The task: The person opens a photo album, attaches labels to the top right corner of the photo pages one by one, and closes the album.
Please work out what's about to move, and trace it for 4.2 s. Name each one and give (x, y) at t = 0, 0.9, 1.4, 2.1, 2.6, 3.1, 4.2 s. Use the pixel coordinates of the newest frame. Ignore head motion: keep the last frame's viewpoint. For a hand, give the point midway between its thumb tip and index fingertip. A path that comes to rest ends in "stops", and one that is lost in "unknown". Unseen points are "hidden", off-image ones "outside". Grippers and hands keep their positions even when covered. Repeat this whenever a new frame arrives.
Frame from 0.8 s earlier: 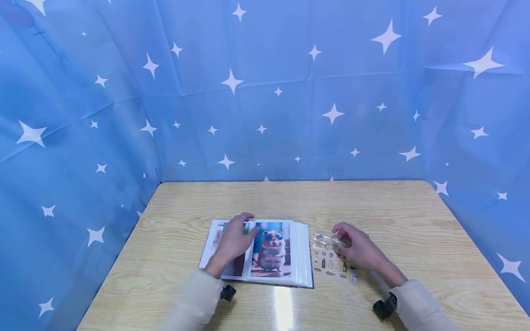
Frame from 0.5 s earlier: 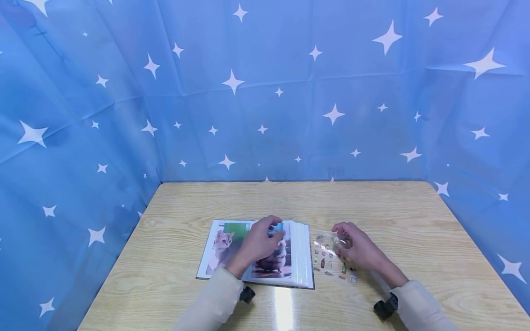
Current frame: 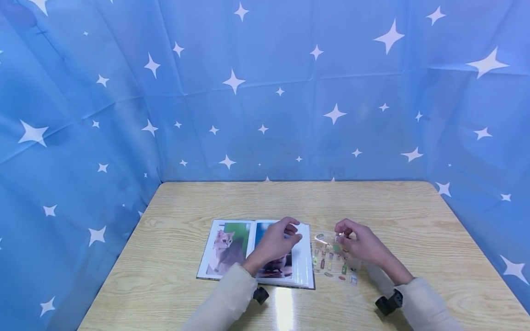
clear sticker sheet: (335, 257) (332, 247) (330, 249) (326, 250) (326, 249) (328, 254) (334, 253)
left hand: (308, 230) (328, 224) (329, 221) (327, 221) (326, 223) stops
right hand: (344, 237) (338, 230) (337, 228) (339, 232) (339, 233) (345, 229) (345, 229)

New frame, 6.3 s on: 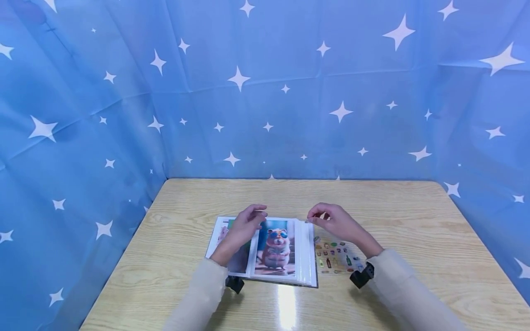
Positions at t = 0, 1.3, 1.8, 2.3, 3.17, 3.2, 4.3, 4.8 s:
small pale sticker: (307, 222) (266, 221) (253, 223) stops
left hand: (272, 211) (248, 229) (249, 232) stops
right hand: (316, 221) (273, 220) (261, 220) (258, 223) stops

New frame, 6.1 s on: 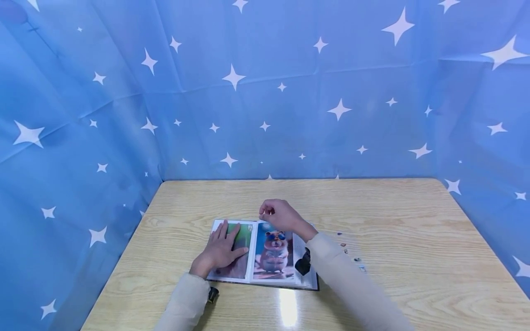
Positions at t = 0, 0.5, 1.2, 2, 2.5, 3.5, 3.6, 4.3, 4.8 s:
clear sticker sheet: (344, 250) (344, 250) (344, 250) (344, 250) (340, 260) (340, 257) (340, 257) (342, 258) (343, 261)
right hand: (267, 217) (289, 216) (320, 223) (335, 240) (336, 240) (339, 235) (339, 235) (339, 238) (340, 232)

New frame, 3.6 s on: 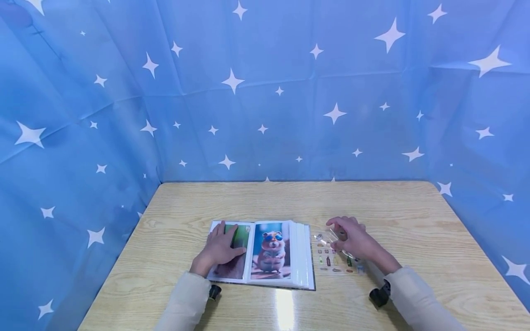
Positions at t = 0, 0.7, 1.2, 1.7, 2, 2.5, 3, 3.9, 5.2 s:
clear sticker sheet: (335, 253) (337, 254) (337, 255) (335, 250) (331, 247) (326, 253) (325, 256) (321, 258) (330, 255)
small brown oval sticker: hidden hidden hidden (315, 226) (315, 226) (315, 226) (315, 226) (314, 232) (327, 223)
left hand: (247, 237) (263, 229) (291, 228) (311, 228) (316, 223) (316, 224) (316, 224) (318, 226) (321, 230)
right hand: (335, 235) (335, 238) (336, 232) (335, 226) (334, 222) (327, 226) (322, 228) (324, 232) (337, 224)

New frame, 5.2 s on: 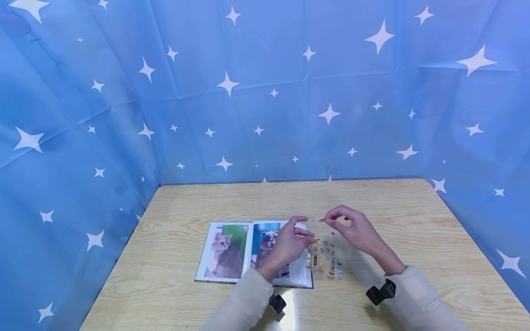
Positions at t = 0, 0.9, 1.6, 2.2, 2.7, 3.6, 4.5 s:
small brown oval sticker: (322, 221) (327, 220) (326, 222) (320, 223) (309, 226) (289, 226) (283, 226)
left hand: (318, 229) (319, 232) (323, 233) (311, 225) (290, 225) (291, 249) unknown
right hand: (332, 222) (337, 221) (336, 223) (330, 224) (317, 227) (298, 228) (292, 229)

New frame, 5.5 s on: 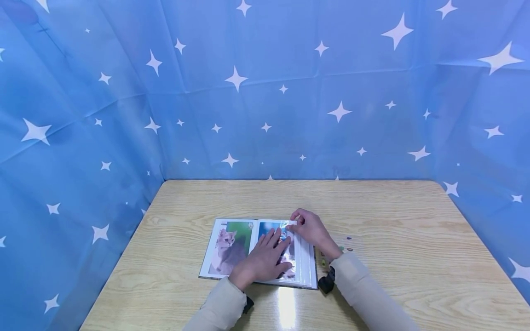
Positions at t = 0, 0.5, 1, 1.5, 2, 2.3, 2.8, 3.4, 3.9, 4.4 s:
right hand: (296, 224) (296, 223) (298, 224) (299, 233) stops

